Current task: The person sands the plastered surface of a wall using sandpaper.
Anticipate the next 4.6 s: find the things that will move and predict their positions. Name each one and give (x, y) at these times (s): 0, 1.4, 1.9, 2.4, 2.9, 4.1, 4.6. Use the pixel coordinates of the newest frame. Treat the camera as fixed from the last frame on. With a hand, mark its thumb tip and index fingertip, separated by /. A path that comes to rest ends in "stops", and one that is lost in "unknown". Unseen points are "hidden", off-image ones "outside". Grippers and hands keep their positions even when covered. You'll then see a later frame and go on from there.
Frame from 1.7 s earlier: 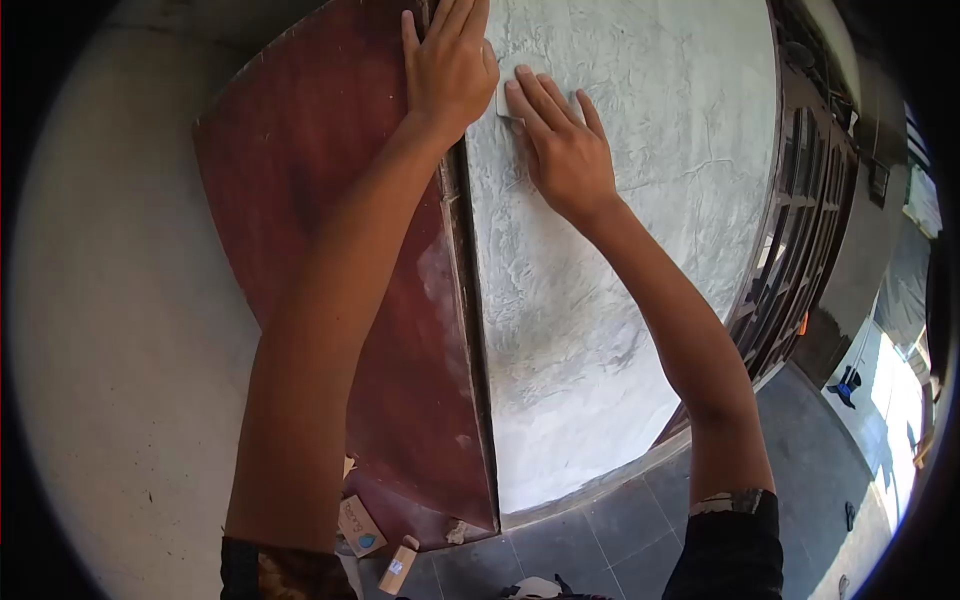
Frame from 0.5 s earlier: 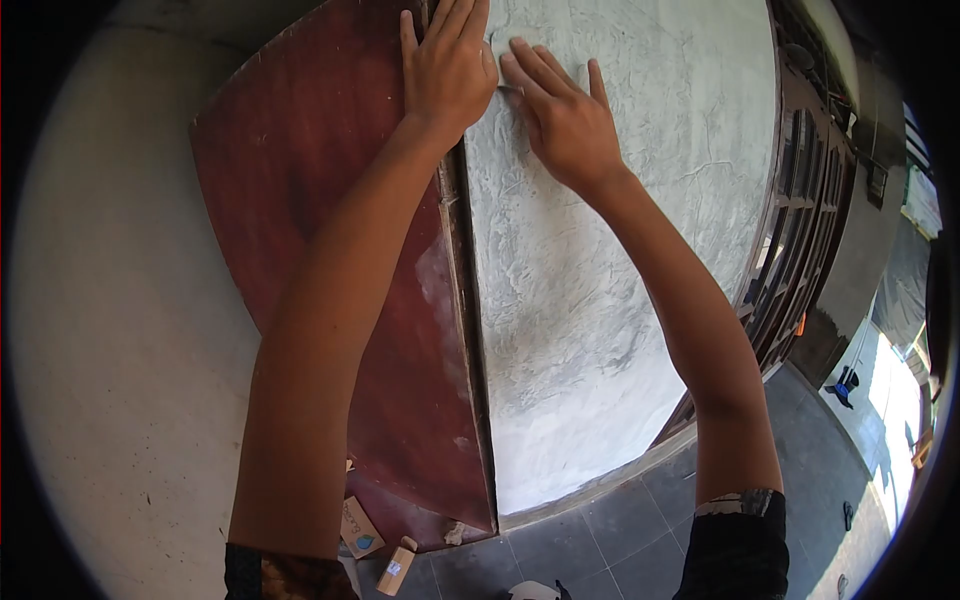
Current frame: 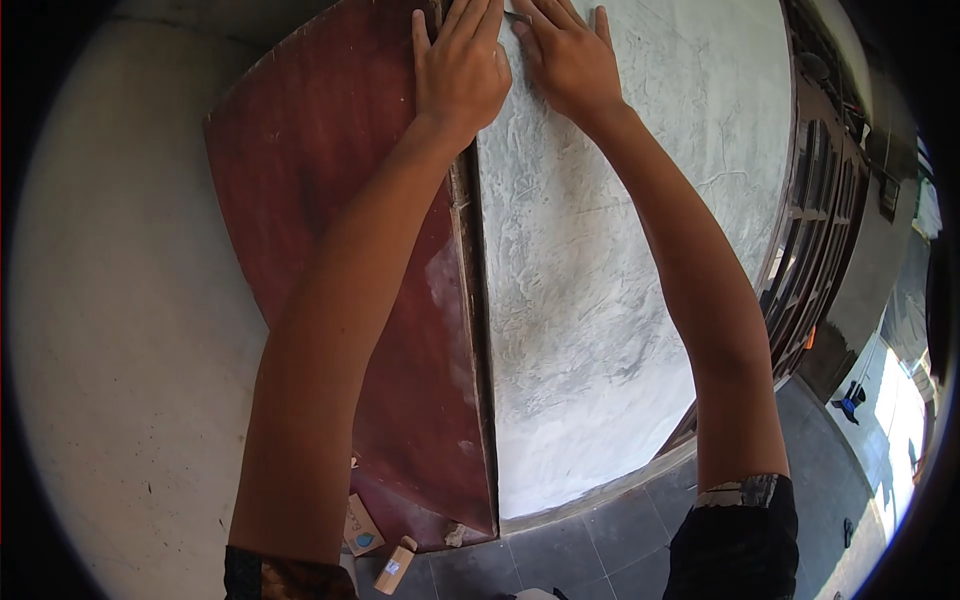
pale gray sandpaper piece: (528, 4) (536, 97) (536, 18) (542, 27) (549, 99) (536, 95) (533, 16)
right hand: (525, 37)/outside (526, 137)/(520, 92) (526, 51)/(524, 6) (535, 64)/(532, 25) (539, 130)/(533, 91) (536, 134)/(526, 93) (532, 58)/(526, 24)

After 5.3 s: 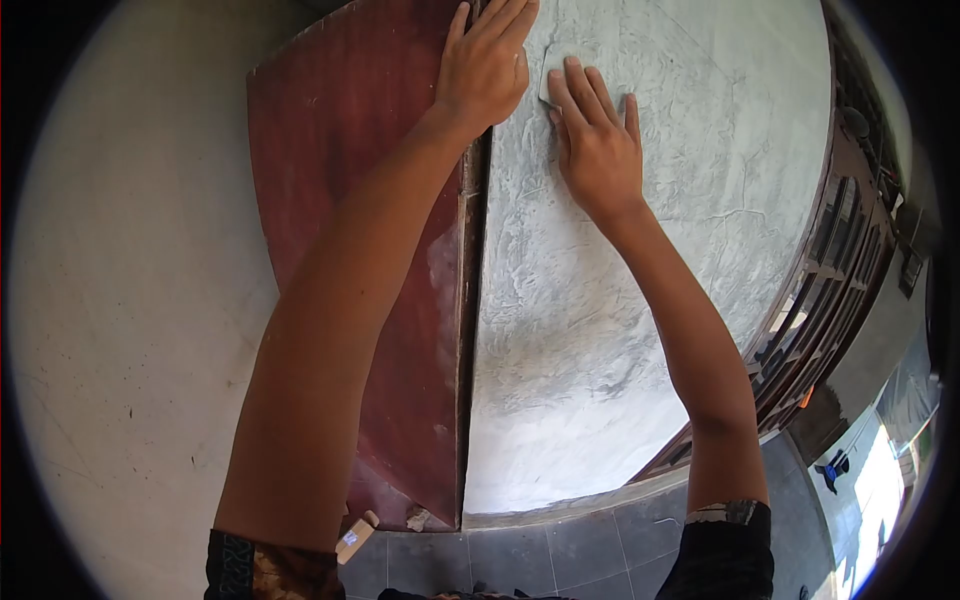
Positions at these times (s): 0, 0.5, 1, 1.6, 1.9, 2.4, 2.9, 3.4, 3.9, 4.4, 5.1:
pale gray sandpaper piece: (566, 78) (563, 16) (558, 76) (569, 15) (555, 93) (560, 16) (565, 43) (561, 112) (563, 68) (567, 18) (566, 47)
right hand: (557, 113)/(555, 74) (556, 48)/(551, 11) (539, 114)/(545, 73) (559, 45)/(560, 10) (542, 129)/(544, 91) (550, 59)/(550, 22) (552, 78)/(553, 36) (551, 133)/(553, 99) (551, 101)/(552, 63) (562, 49)/(556, 14) (558, 83)/(555, 44)

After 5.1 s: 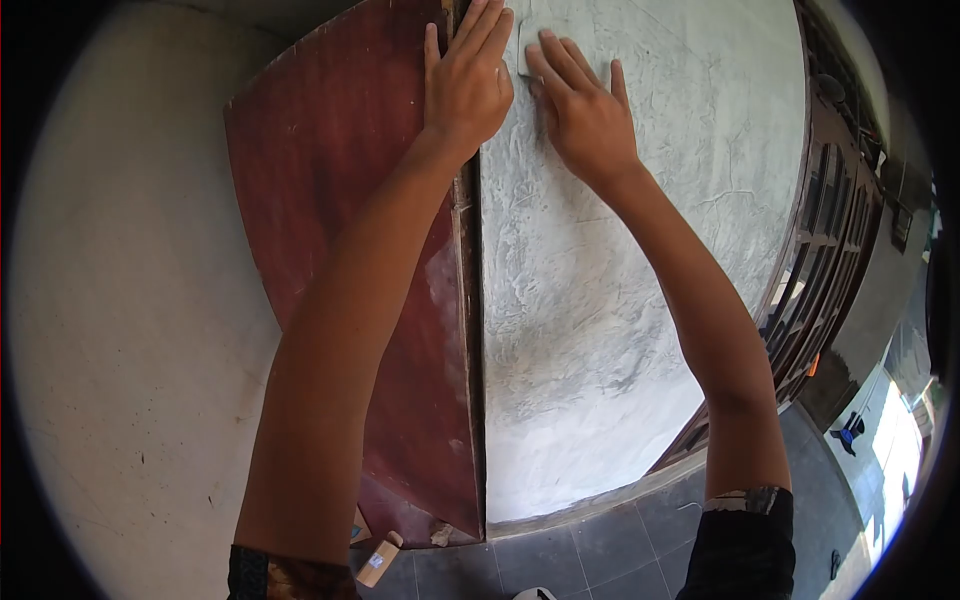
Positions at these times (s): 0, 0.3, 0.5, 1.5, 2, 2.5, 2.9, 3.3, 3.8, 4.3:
pale gray sandpaper piece: (543, 49) (542, 101) (543, 24) (538, 118) (550, 25) (548, 72) (548, 92) (554, 112) (544, 102) (545, 31)
right hand: (539, 86)/(532, 48) (540, 134)/(529, 98) (538, 59)/(526, 21) (533, 156)/(523, 117) (540, 70)/(541, 34) (537, 118)/(534, 78) (537, 131)/(532, 91) (546, 152)/(541, 114) (535, 145)/(528, 108) (532, 78)/(529, 43)

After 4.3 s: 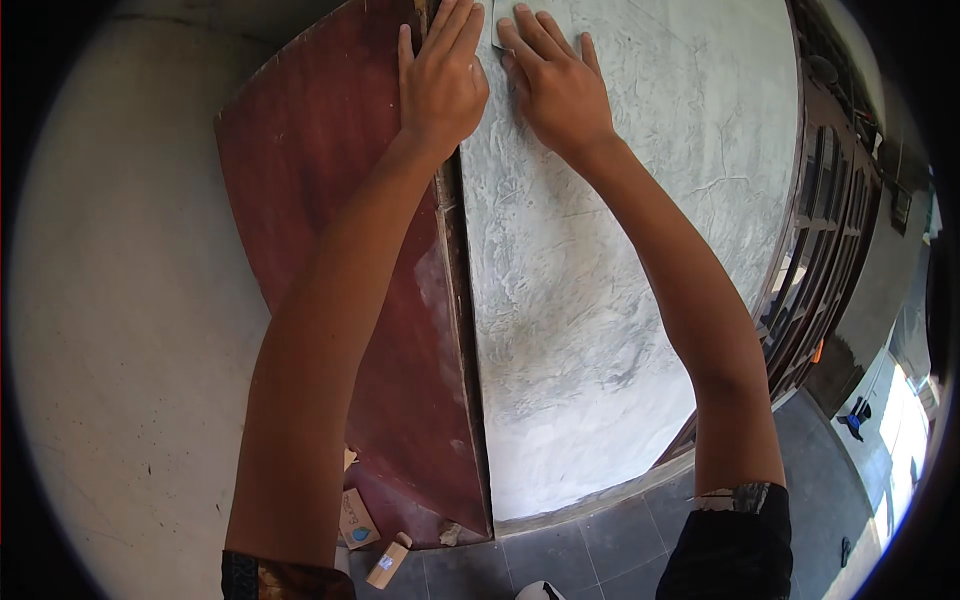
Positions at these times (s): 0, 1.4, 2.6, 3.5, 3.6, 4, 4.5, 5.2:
pale gray sandpaper piece: (519, 24) (520, 66) (521, 26) (520, 47) (520, 129) (526, 127) (521, 40) (534, 103)
right hand: (509, 73)/(504, 37) (520, 103)/(507, 69) (516, 62)/(508, 25) (510, 86)/(505, 52) (514, 150)/(505, 115) (519, 163)/(508, 123) (517, 78)/(506, 40) (526, 141)/(520, 106)

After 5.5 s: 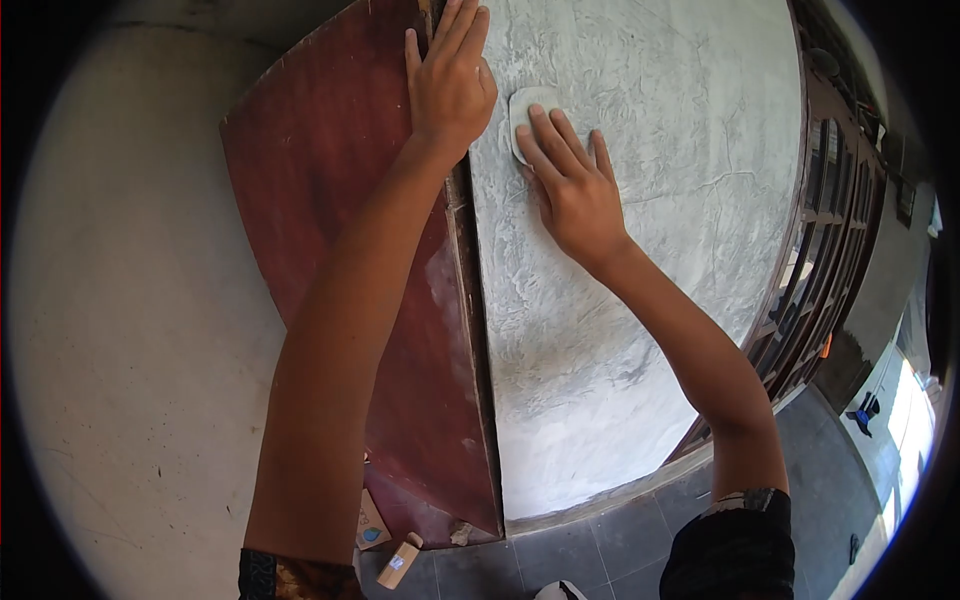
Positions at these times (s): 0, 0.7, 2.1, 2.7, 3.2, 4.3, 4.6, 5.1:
pale gray sandpaper piece: (535, 126) (527, 71) (529, 29) (519, 126) (518, 63) (529, 35) (541, 113) (547, 61)
left hand: (466, 55)/(478, 10) (464, 56)/(477, 8) (467, 51)/(480, 6) (465, 57)/(480, 10) (464, 54)/(479, 9) (539, 54)/(546, 17) (549, 136)/(564, 95) (556, 85)/(569, 44)
right hand: (527, 165)/(518, 128) (520, 119)/(509, 80) (523, 64)/(516, 28) (516, 158)/(503, 123) (517, 100)/(510, 66) (610, 70)/(603, 27) stops

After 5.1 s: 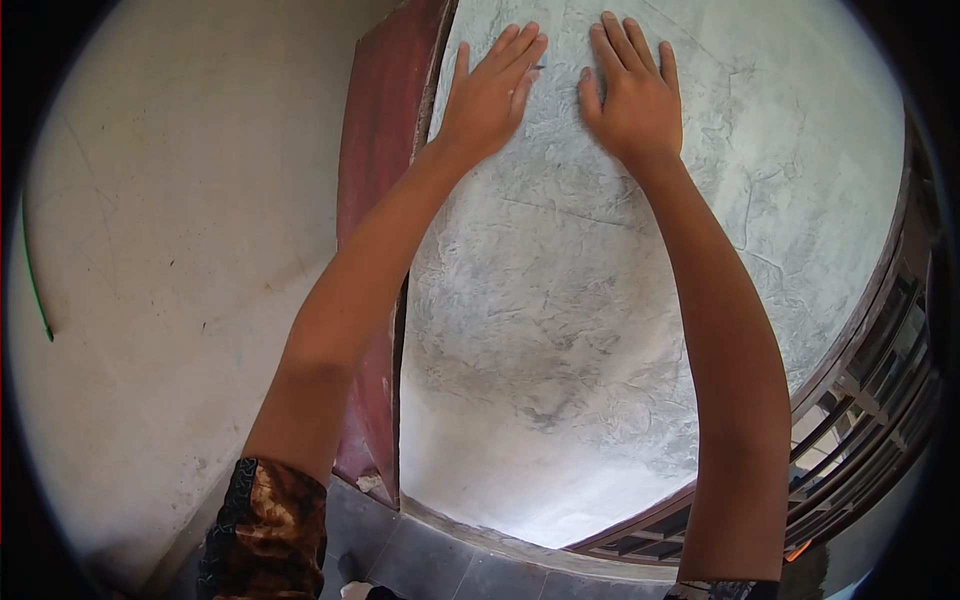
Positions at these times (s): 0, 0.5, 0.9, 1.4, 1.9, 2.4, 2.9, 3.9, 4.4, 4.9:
pale gray sandpaper piece: (519, 49) (526, 16) (534, 15) (519, 38) (513, 81) (519, 64) (524, 47) (515, 101) (518, 84) (530, 23)
left hand: (528, 75)/(547, 37) (540, 45)/(551, 14) (543, 33)/(554, 3) (535, 57)/(547, 26) (530, 107)/(546, 73) unknown
right hand: (592, 70)/(594, 24) (590, 71)/(595, 24) (588, 71)/(592, 22) (584, 83)/(605, 34) (582, 84)/(598, 32) (584, 89)/(607, 39) (585, 90)/(606, 43) (579, 87)/(588, 36) unknown

